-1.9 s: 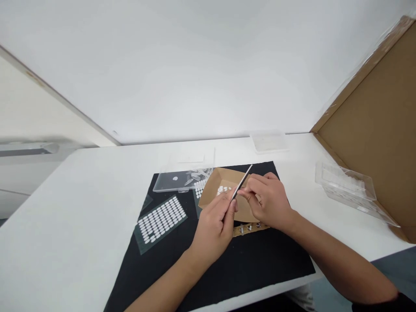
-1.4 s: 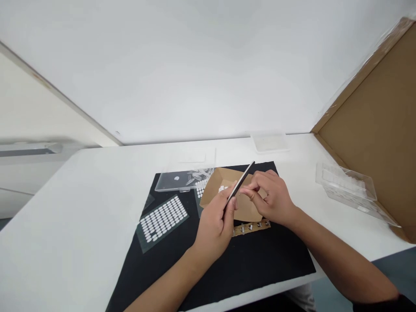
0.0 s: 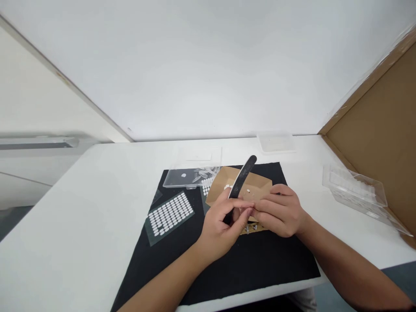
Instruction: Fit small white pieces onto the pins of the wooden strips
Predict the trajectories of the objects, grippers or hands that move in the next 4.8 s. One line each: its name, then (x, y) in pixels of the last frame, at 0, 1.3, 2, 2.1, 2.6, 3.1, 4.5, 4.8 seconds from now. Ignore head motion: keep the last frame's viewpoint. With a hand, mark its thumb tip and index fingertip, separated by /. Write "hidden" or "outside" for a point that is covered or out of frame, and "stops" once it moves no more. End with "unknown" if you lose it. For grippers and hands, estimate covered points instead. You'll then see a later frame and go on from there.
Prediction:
black and white nail file: (239, 185) (241, 200) (242, 197) (242, 197) (242, 197) (241, 197) (242, 195) (240, 190)
brown paper tray with white pieces: (240, 191) (240, 191) (240, 191) (240, 191) (240, 191) (240, 191) (244, 182) (244, 180)
clear artificial nail tip: (254, 207) (255, 223) stops
left hand: (247, 207)/(253, 207) (240, 214)/(236, 212) (240, 207)/(236, 209) (240, 207)/(236, 208) (240, 206)/(236, 207) (240, 206)/(236, 207) (240, 205)/(238, 204) (240, 202)/(237, 202)
right hand: (253, 210)/(260, 220) (254, 246)/(260, 225) (249, 234)/(262, 223) (249, 234)/(261, 223) (249, 235)/(261, 223) (249, 234)/(261, 224) (272, 194)/(281, 206) (290, 171)/(299, 183)

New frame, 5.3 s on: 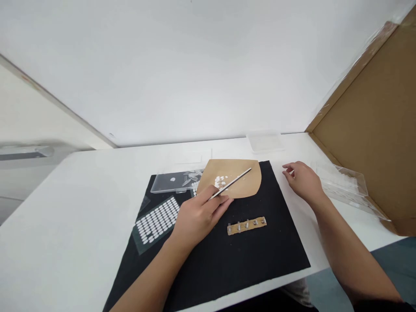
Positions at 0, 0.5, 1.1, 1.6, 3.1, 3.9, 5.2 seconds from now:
black and white nail file: (226, 187) (229, 190) (237, 196) (234, 185) (235, 186) (238, 191) (237, 192)
brown paper tray with white pieces: (229, 179) (231, 181) (234, 186) stops
clear artificial nail tip: hidden hidden (277, 165) (261, 186) (244, 197) (250, 184) (241, 192)
left hand: (227, 199)/(226, 198) (229, 202)/(228, 201) (236, 208)/(234, 207) (235, 205)/(239, 193) (234, 203)/(243, 196) (236, 202)/(244, 189) (235, 202)/(245, 190)
right hand: (286, 171)/(283, 169) (277, 170)/(278, 169) (278, 164)/(280, 169) (263, 185)/(265, 193) (247, 201)/(245, 202) (252, 186)/(253, 192) (244, 190)/(249, 198)

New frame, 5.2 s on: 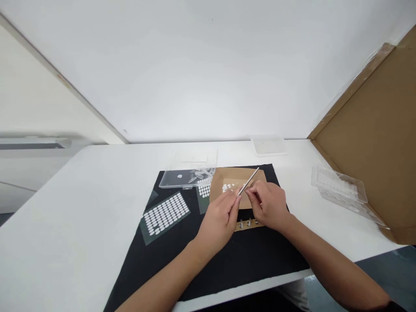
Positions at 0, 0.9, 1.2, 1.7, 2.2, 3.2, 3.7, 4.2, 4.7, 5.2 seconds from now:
black and white nail file: (242, 190) (242, 190) (242, 189) (244, 189) (244, 188) (237, 185) (237, 184) (238, 185) (243, 190) (233, 181)
clear artificial nail tip: (246, 191) (247, 188) (250, 182) (252, 182) (250, 182) (244, 196) (246, 201) (245, 199) (250, 205) (257, 219)
left hand: (240, 198)/(250, 189) (240, 199)/(250, 192) (241, 198)/(249, 190) (241, 199)/(250, 189) (240, 199)/(250, 190) (233, 198)/(245, 197) (241, 200)/(246, 197) (244, 200)/(246, 204) (247, 203)/(249, 208) (238, 198)/(238, 205)
right hand: (249, 189)/(253, 197) (251, 186)/(255, 195) (252, 184)/(256, 192) (253, 183)/(257, 191) (252, 185)/(257, 194) (249, 196)/(256, 205) (248, 201)/(252, 207) (245, 202)/(247, 195) (249, 212)/(255, 207) (258, 236)/(262, 221)

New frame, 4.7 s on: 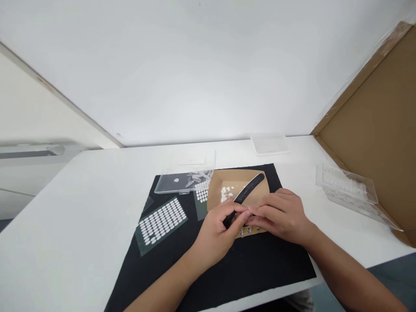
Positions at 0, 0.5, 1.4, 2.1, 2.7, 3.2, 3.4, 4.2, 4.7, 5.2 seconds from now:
black and white nail file: (242, 196) (231, 187) hidden (229, 186) (230, 186) (225, 184) (222, 184) (210, 183) (195, 181) (192, 182)
clear artificial nail tip: (250, 211) (258, 225) stops
left hand: (247, 211)/(250, 216) (237, 205)/(237, 212) unknown
right hand: (249, 220)/(256, 214) (259, 246)/(264, 228) (259, 240)/(263, 226) (259, 239)/(262, 226) (260, 230)/(268, 230) (265, 197)/(273, 202) (268, 190)/(275, 196) (226, 170)/(220, 171) (190, 180)/(187, 184) (192, 179)/(192, 182)

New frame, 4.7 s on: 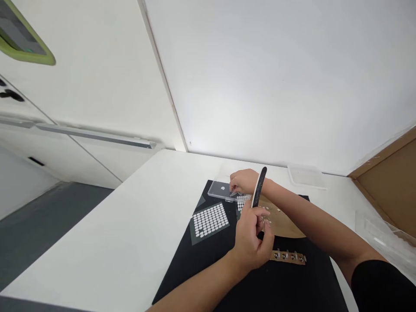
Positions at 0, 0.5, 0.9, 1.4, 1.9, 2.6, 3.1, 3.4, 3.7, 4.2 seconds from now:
black and white nail file: (257, 192) (255, 192) (253, 190) (247, 188) (248, 189) (249, 187) (276, 201) (279, 207) (274, 201) (271, 199)
clear artificial nail tip: hidden hidden hidden hidden hidden (265, 195) (284, 225) (287, 229) (287, 224) (287, 220)
left hand: (266, 224)/(270, 217) (266, 223)/(267, 214) (265, 221)/(266, 213) (256, 213)/(261, 207) (251, 213)/(261, 206) (259, 204)/(261, 197) (279, 226)/(288, 222) (283, 227)/(291, 225) (281, 222)/(287, 221) (282, 220)/(283, 221)
right hand: (235, 190)/(232, 193) (237, 190)/(236, 192) (237, 184)/(236, 185) unknown

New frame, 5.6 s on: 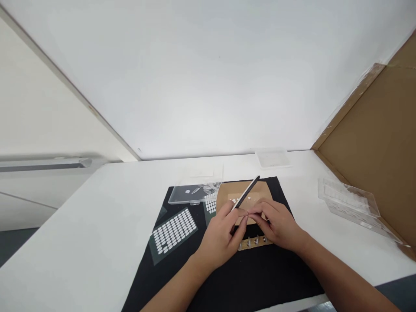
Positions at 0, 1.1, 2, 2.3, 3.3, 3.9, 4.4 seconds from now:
black and white nail file: (241, 199) (251, 205) (249, 206) (249, 205) (247, 205) (248, 204) (241, 200)
clear artificial nail tip: (248, 214) (250, 210) (248, 212) (251, 206) (249, 205) (252, 200) (253, 209)
left hand: (244, 217)/(248, 217) (245, 220)/(255, 200) (245, 221)/(253, 200) (244, 221)/(253, 199) (245, 218)/(253, 198) (246, 217)/(254, 199) (241, 213)/(243, 194)
right hand: (252, 217)/(248, 215) (256, 208)/(260, 218) (255, 204)/(258, 216) (255, 202)/(257, 214) (254, 202)/(256, 216) (254, 201)/(259, 213) (254, 207)/(259, 215)

